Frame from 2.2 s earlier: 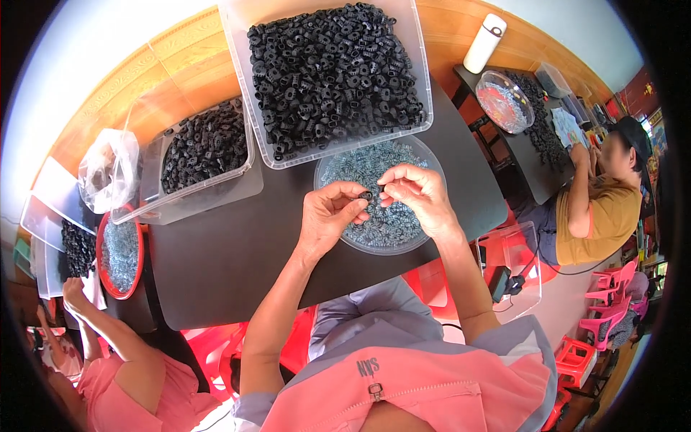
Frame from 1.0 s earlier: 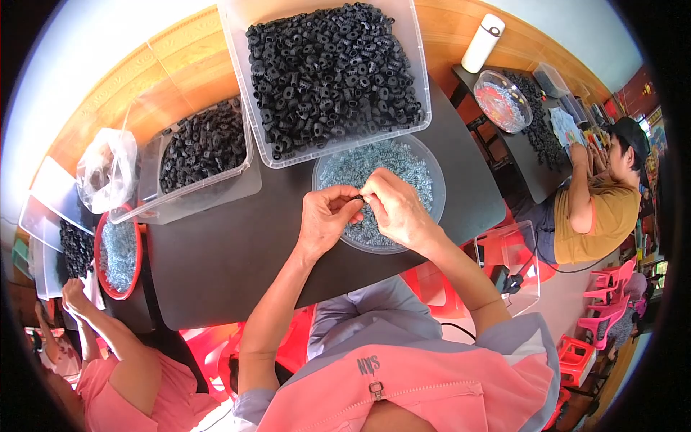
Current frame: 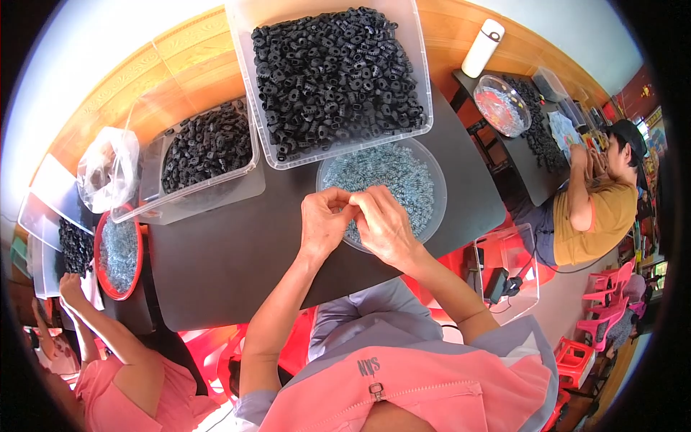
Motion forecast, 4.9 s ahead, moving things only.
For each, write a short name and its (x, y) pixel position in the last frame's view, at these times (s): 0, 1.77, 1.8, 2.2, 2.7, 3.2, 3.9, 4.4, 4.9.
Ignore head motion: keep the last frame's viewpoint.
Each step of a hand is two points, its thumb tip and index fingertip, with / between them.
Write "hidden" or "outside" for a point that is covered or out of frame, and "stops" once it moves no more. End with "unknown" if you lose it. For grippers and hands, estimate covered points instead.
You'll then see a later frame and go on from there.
black plastic ring part: hidden (385, 172) (383, 178) (366, 195) (356, 189) (359, 192) (362, 195) (368, 200) (368, 198)
small translucent blue gear: hidden hidden hidden hidden hidden (409, 191) (398, 186) (374, 192) hidden
left hand: (357, 203)/(355, 200) (359, 194)/(357, 176) (361, 195)/(359, 177) (364, 199)/(364, 191) (357, 191)/(356, 187) unknown
right hand: (363, 212)/(358, 198) (390, 179)/(389, 167) (387, 183)/(387, 171) (373, 204)/(375, 193) (408, 196)/(408, 188) (411, 194)/(411, 188) (402, 189)/(400, 184) (377, 195)/(378, 187) (392, 174)/(393, 171)

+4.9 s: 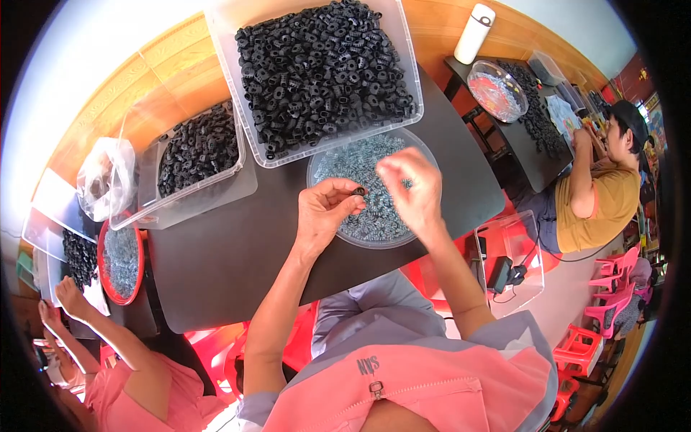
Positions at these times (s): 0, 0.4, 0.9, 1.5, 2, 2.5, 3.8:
black plastic ring part: hidden (397, 108) (401, 97) (382, 184) (373, 193) (369, 197) hidden
right hand: (383, 166)/(384, 163) (394, 110)/(396, 102) (402, 101)/(407, 97) (388, 184)/(384, 177) (379, 193)/(374, 185) (375, 195)/(376, 190) (362, 208)/(353, 192)

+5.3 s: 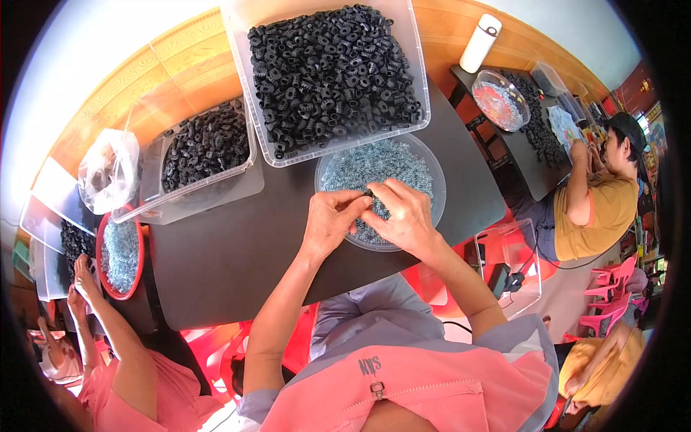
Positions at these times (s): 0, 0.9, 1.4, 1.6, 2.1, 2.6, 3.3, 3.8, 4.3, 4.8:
black plastic ring part: hidden hidden (384, 187) (371, 198) (363, 198) (362, 199) (364, 200) (359, 198) (352, 197) (353, 197)
small translucent blue gear: hidden hidden hidden hidden hidden hidden (394, 183) (371, 199) (365, 202) (364, 203)
left hand: (365, 198)/(367, 201) (297, 166)/(288, 144) (366, 197)/(365, 181) (371, 203)/(371, 189) (361, 198)/(364, 196) (363, 204)/(365, 193) (363, 205)/(366, 193) (364, 203)/(363, 191) (360, 201)/(355, 191) (358, 201)/(355, 191)
right hand: (367, 209)/(372, 188) (405, 137)/(403, 120) (385, 191)/(389, 177) (379, 200)/(378, 189) (404, 196)/(403, 191) (401, 188)/(405, 187) (396, 183)/(397, 188) (380, 192)/(375, 205) (371, 200)/(368, 203) (370, 200)/(367, 202)

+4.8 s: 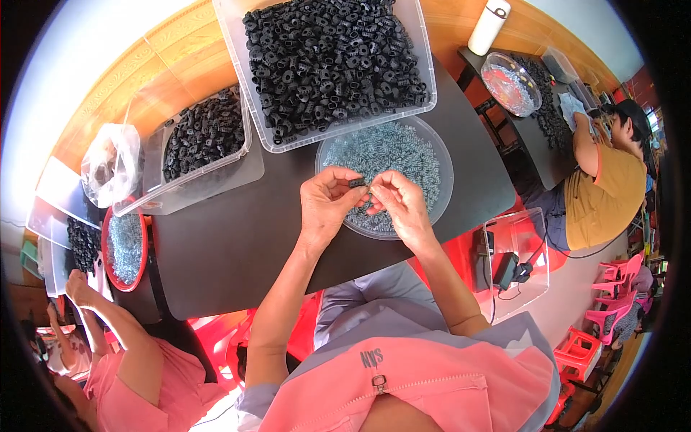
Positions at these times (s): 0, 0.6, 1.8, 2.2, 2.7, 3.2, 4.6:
black plastic ring part: (356, 183) hidden (361, 184) (366, 185) (371, 192) (374, 190) (370, 184)
small translucent blue gear: (368, 189) (369, 182) (384, 181) (378, 186) hidden hidden hidden
left hand: (362, 187)/(359, 176) (361, 182)/(366, 175) (364, 188)/(364, 176) (366, 191)/(365, 177) (372, 199)/(372, 186) (370, 197)/(373, 182) (367, 189)/(368, 178)
right hand: (374, 186)/(371, 188) (374, 190)/(380, 183) (391, 181)/(385, 178) (386, 187)/(390, 189) (383, 187)/(389, 192) (410, 103)/(409, 95) (393, 153)/(382, 148)

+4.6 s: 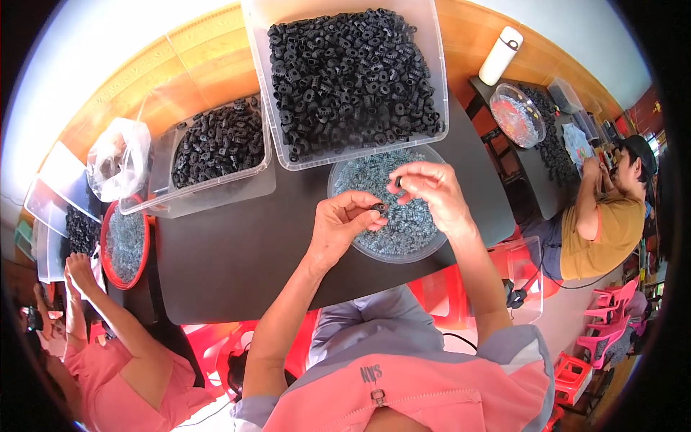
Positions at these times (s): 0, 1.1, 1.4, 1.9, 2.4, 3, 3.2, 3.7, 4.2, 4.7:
black plastic ring part: (398, 183) (388, 208) (389, 211) (389, 213) (390, 212) (386, 215) (382, 209) hidden hidden hidden
right hand: (404, 180)/(394, 175) (395, 209)/(391, 203) (398, 211)/(395, 208) (396, 212)/(394, 209) (397, 213)/(395, 210) (391, 217)/(395, 214) (388, 213)/(389, 204) (376, 222)/(379, 197) (372, 216)/(375, 196) (372, 217)/(379, 186)

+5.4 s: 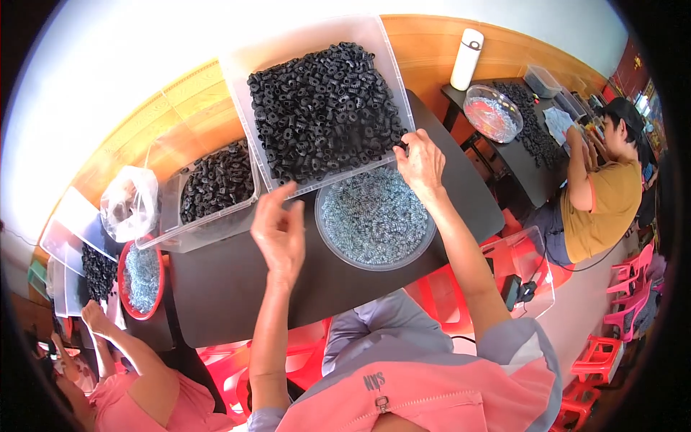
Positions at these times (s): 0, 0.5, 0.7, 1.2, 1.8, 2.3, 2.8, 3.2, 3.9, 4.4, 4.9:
black plastic ring part: (402, 145) (384, 205) (367, 224) (348, 223) (352, 225) (351, 223) (352, 223) (351, 225) (358, 232) stops
small translucent blue gear: hidden hidden hidden hidden (387, 210) (380, 209) (368, 218) (368, 223) (362, 227) hidden hidden
left hand: (296, 206)/(291, 189) (353, 219)/(356, 212) (359, 225)/(362, 217) (343, 225)/(345, 216) (348, 229)/(350, 220) (350, 228)/(351, 219) (352, 229)/(353, 219) (351, 227)/(352, 219) (357, 239)/(354, 227) stops
right hand: (400, 146)/(408, 143) (380, 214)/(382, 197) (366, 231)/(368, 215) (406, 199)/(403, 189) (389, 211)/(387, 201) (383, 207)/(379, 209) (373, 215)/(368, 216) (376, 219)/(371, 220) (366, 228)/(365, 224) (379, 192)/(380, 190) (368, 150)/(374, 130)

